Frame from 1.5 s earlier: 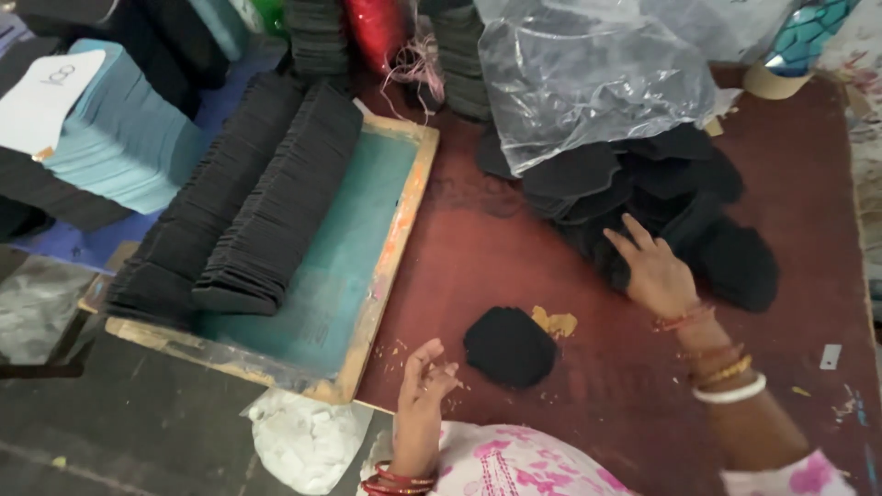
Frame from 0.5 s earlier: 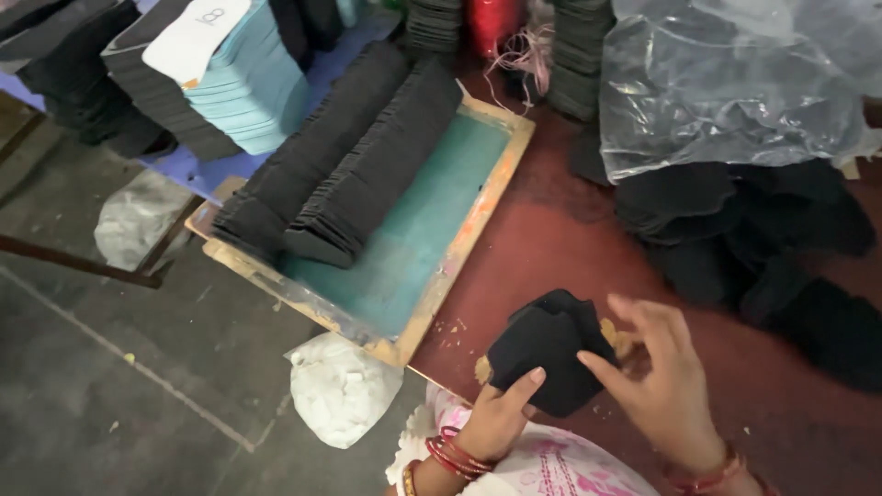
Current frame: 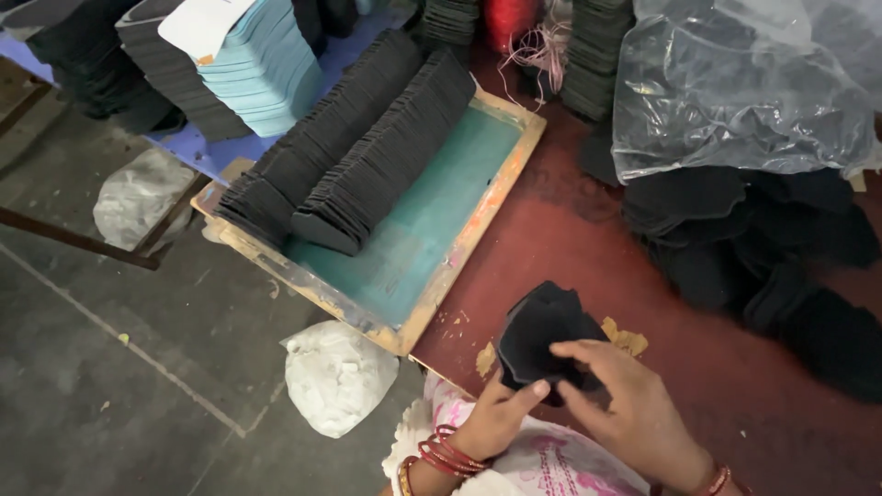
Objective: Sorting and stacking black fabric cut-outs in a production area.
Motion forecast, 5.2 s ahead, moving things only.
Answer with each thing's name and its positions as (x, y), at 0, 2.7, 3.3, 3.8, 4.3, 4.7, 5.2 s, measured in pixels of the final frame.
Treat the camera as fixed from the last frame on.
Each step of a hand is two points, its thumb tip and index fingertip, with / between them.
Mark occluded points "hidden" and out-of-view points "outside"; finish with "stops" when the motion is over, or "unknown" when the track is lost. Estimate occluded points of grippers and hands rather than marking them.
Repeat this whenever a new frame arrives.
small bunch of black fabric cut-outs: (543, 342) (578, 348) (464, 354) (499, 355) (509, 354) (516, 352) (558, 358)
right hand: (562, 391)/(561, 351) (601, 359)/(609, 334) (600, 362)/(596, 343) (581, 371)/(598, 338) (505, 403)/(519, 353) (605, 368)/(610, 354) (632, 362)/(633, 354)

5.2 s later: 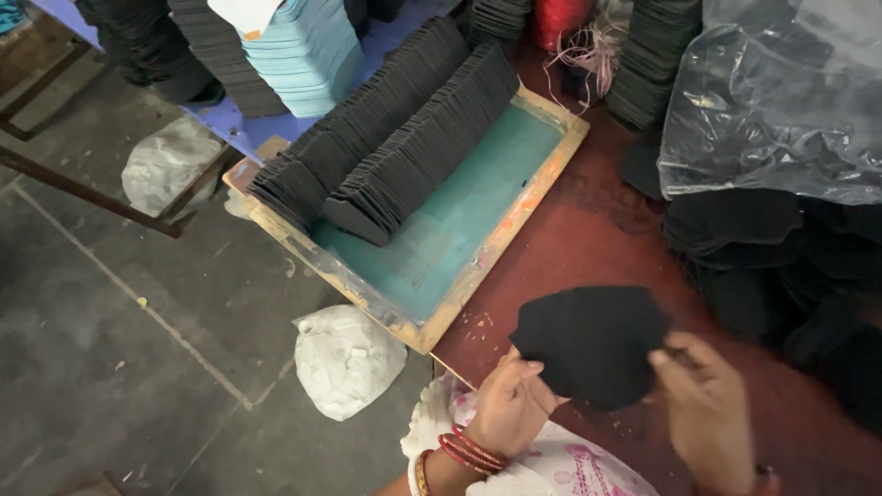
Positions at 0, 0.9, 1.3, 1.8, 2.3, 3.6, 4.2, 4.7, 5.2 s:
small bunch of black fabric cut-outs: (864, 367) (864, 367) (860, 382) (723, 379) (574, 343) (561, 349) (560, 345) (467, 341) (479, 352)
left hand: (534, 362)/(557, 319) (507, 349)/(505, 317) (516, 352)/(516, 325) (587, 399)/(592, 362) (559, 378)/(576, 348) (540, 373)/(548, 343) (539, 360)/(545, 338) (451, 349)/(452, 332) (458, 360)/(450, 333)
right hand: (666, 355)/(666, 347) (716, 345)/(729, 325) (870, 400)/outside (761, 385)/(780, 361) (584, 390)/(601, 345) (599, 356)/(615, 347) (587, 348)/(599, 342) (615, 321)/(623, 305) (609, 338)/(609, 303)

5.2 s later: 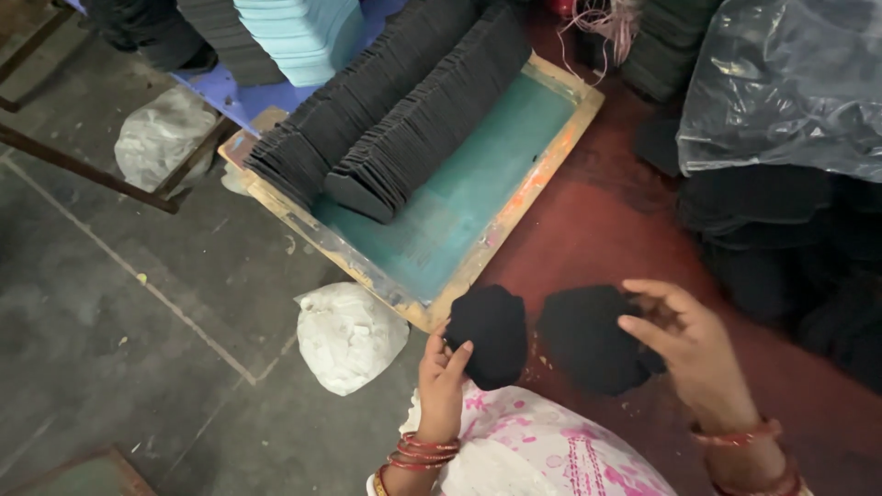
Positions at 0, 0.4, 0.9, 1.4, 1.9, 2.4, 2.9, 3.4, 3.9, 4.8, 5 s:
small bunch of black fabric cut-outs: (487, 336) (534, 339) (496, 323) (496, 322) (560, 341) (512, 320) (559, 339) (583, 330) (587, 349) (600, 346) hidden
left hand: (467, 345)/(458, 317) (507, 344)/(503, 312) (478, 336)/(475, 314) (477, 336)/(474, 312) (526, 358)/(529, 338) (486, 332)/(502, 311) (529, 355)/(546, 355) (523, 336)/(541, 332) (531, 359)/(539, 341) (544, 371)/(553, 338) (520, 353)/(524, 327)
right hand: (624, 325)/(625, 289) (641, 337)/(644, 306) (635, 351)/(657, 306) (603, 384)/(597, 357) (597, 355)/(625, 303) (632, 348)/(645, 309) (577, 355)/(590, 323) (635, 338)/(646, 317) (625, 356)/(637, 330) (604, 354)/(619, 331) (617, 340)/(655, 286)

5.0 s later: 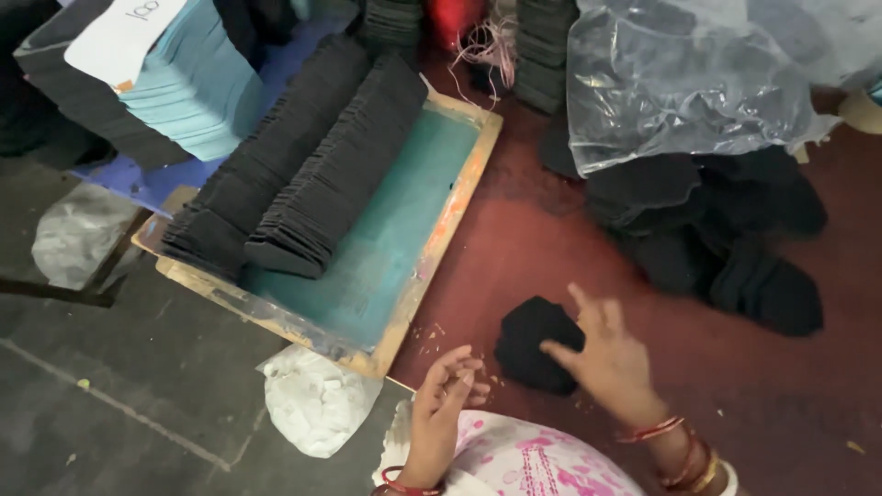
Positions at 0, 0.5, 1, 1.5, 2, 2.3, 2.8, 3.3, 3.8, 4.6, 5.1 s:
bunch of black fabric cut-outs: (644, 183) (639, 186) (592, 242) (528, 347) (521, 339) (500, 334) (500, 337) (487, 330) (505, 335) (468, 323) (499, 333)
thick bunch of black fabric cut-outs: (653, 215) (653, 215) (602, 235) (530, 262) stops
left hand: (465, 375)/(466, 348) (468, 382)/(471, 360) (491, 373)/(492, 348) (508, 378)/(517, 350) (488, 369)/(499, 343) (454, 363)/(474, 329) (476, 378)/(480, 342) (466, 364)/(466, 329) (483, 371)/(485, 335) (449, 363)/(448, 331) (515, 390)/(496, 350)
right hand: (552, 341)/(574, 284) (641, 211)/(635, 176) (617, 262)/(633, 225) (548, 315)/(554, 255) (590, 348)/(581, 336) (525, 407)/(517, 378) (518, 378)/(507, 345) (627, 296)/(642, 274) (534, 338)/(543, 304) (566, 335)/(578, 310) (527, 366)/(521, 343)

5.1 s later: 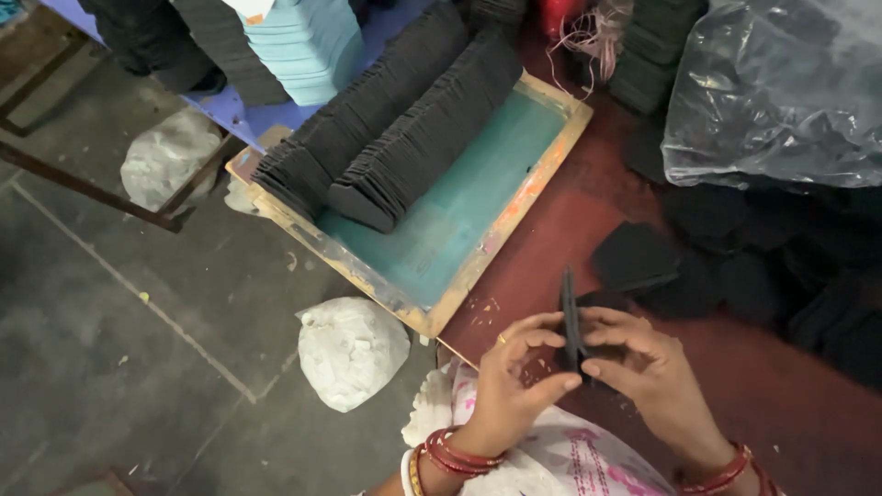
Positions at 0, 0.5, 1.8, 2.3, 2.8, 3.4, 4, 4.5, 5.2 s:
bunch of black fabric cut-outs: (569, 328) (543, 320) hidden hidden hidden hidden hidden hidden hidden
thick bunch of black fabric cut-outs: (635, 258) (635, 258) (650, 244) (556, 352) (543, 345) (516, 366) (512, 353) (543, 346) (501, 340)
left hand: (577, 386)/(563, 343) (513, 342)/(506, 330) (505, 340)/(502, 323) (478, 321)/(553, 286) (503, 348)/(532, 294) (529, 397)/(512, 298) (521, 363)/(519, 302) (519, 362)/(559, 342) (498, 354)/(525, 309)
right hand: (590, 367)/(588, 342) (746, 318)/(754, 313) (647, 259)/(680, 223) (582, 340)/(570, 293) (546, 386)/(559, 341) (634, 343)/(648, 322) (616, 336)/(621, 322) (561, 388)/(580, 341) (680, 351)/(677, 352)

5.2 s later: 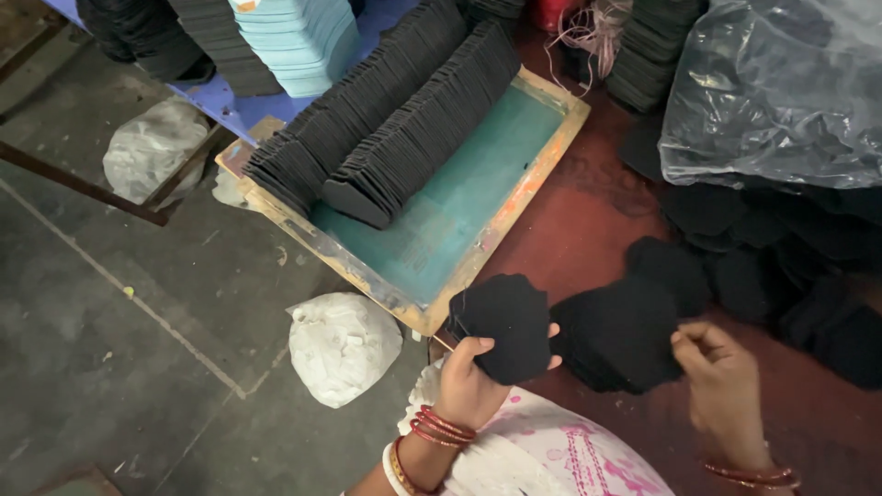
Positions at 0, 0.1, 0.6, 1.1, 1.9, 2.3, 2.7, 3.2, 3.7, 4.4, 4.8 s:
stack of black fabric cut-outs: (595, 351) (595, 351) (595, 351) (595, 351) (595, 351) (595, 351) (641, 344) (693, 321) (643, 337) (566, 353) (564, 347)
thick bunch of black fabric cut-outs: (500, 328) (507, 327) (518, 334) (554, 333) (620, 321) (608, 333) (593, 333) hidden hidden hidden hidden
left hand: (494, 342)/(522, 297) (494, 345)/(527, 296) (524, 355)/(546, 314) (529, 353)/(570, 357) (548, 334)/(560, 356) (563, 336)/(593, 334) (564, 341)/(531, 319) (606, 338)/(593, 293) (575, 358)/(568, 264) (550, 357)/(542, 274) (541, 362)/(532, 278)
right hand: (672, 339)/(669, 340) (661, 345)/(662, 339) (617, 340)/(639, 324) (547, 384)/(563, 322) (639, 327)/(642, 284) (622, 339)/(635, 298) (611, 343)/(653, 295) (630, 344)/(679, 295) (584, 370)/(617, 306) (545, 363)/(585, 287) (550, 371)/(585, 286)

